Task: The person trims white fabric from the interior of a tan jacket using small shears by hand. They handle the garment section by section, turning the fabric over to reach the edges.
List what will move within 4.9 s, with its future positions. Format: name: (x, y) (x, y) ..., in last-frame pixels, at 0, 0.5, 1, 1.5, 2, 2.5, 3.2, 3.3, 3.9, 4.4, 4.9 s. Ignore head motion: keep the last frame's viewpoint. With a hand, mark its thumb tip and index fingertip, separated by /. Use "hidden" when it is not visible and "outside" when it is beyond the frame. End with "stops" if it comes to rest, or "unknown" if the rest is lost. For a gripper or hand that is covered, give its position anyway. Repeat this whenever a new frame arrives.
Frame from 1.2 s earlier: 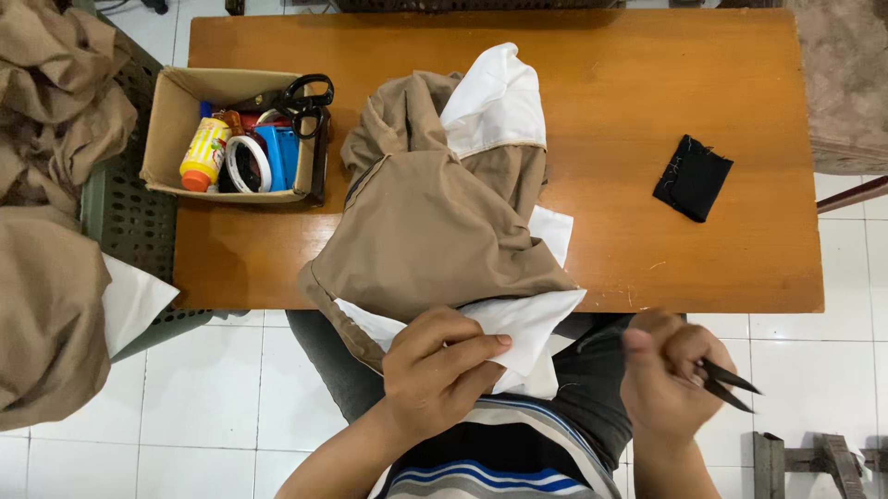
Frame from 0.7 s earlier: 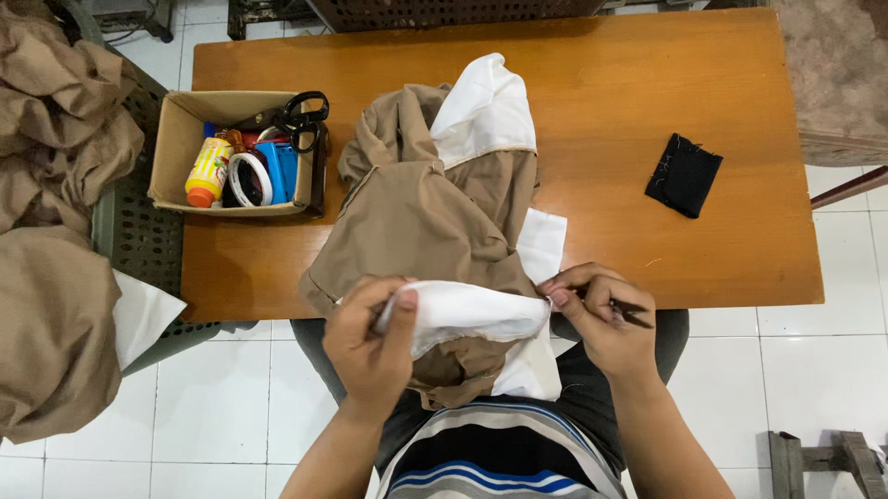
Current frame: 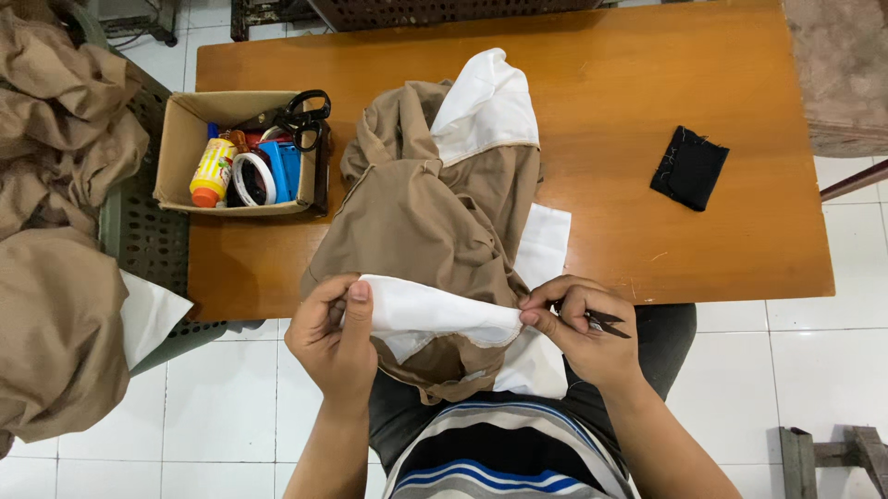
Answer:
tan jacket with white lining: (441, 236) (444, 235) (439, 231) (437, 234) (441, 221) (491, 173) (493, 254) (487, 266) (475, 271) (453, 277) (453, 284)
small thread shears: (602, 322) (578, 301) (596, 245) (600, 226) (619, 189) (675, 153) (680, 216) (672, 207) (656, 235) (636, 249) (636, 249)
left hand: (360, 282)/(366, 282) (455, 309)/(409, 231) (474, 318)/(498, 303) (485, 353)/(503, 323) (356, 334)/(361, 326) (257, 274)/(234, 270) (345, 325)/(335, 310) (374, 365)/(377, 326) (347, 330)/(344, 301) (523, 433)/(521, 432) (514, 444)/(518, 452)
right hand: (517, 310)/(572, 343) (516, 289)/(567, 314) (553, 235)/(581, 270) (562, 214)/(586, 246) (573, 167)/(594, 208) (632, 129)/(650, 177) (647, 192)/(659, 230) (641, 194)/(654, 225) (656, 235)/(668, 220) (403, 338)/(393, 222) (404, 302)/(395, 235)

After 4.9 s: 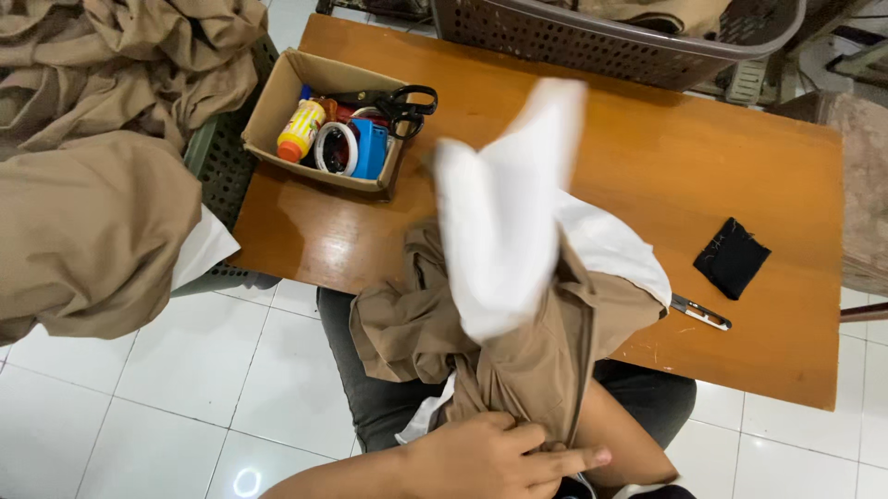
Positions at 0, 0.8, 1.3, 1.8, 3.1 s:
tan jacket with white lining: (520, 298) (496, 294) (502, 280) (497, 294) (497, 294)
left hand: (547, 464)/(546, 473) (300, 248)/(303, 236) (493, 365)/(452, 302) (387, 299)/(399, 289) (418, 295)/(422, 294)
right hand: (463, 303)/(476, 238) (478, 330)/(491, 312) (463, 318)/(461, 303) (491, 255)/(488, 204) (512, 244)/(551, 199)

